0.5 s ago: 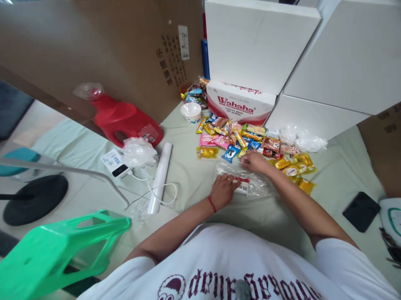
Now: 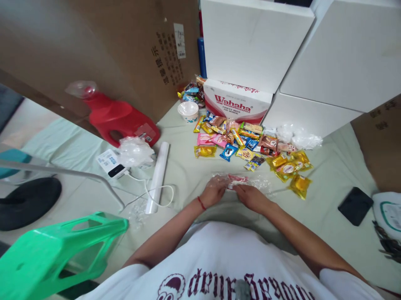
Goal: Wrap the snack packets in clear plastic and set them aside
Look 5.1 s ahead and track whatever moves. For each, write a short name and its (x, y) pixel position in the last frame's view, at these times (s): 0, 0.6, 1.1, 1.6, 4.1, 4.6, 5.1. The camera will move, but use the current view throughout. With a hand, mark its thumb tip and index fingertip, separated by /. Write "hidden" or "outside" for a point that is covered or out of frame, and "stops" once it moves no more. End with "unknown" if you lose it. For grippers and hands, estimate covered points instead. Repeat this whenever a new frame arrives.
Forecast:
red-and-white snack packet in clear plastic: (238, 182) (240, 182) (255, 180) (253, 184) (334, 134) stops
crumpled clear plastic cover: hidden hidden hidden hidden (316, 143) (273, 173) (269, 180)
left hand: (224, 188)/(233, 186) (223, 180)/(221, 183) (239, 182)/(243, 182) (240, 181)/(243, 181) (207, 193)/(211, 193) (242, 179)/(243, 181) (211, 148)/(211, 149)
right hand: (239, 194)/(231, 191) (239, 197)/(229, 191) (258, 184)/(257, 173) (270, 193)/(263, 192) (318, 143)/(320, 144) (281, 179)/(282, 179) (265, 178)/(265, 183)

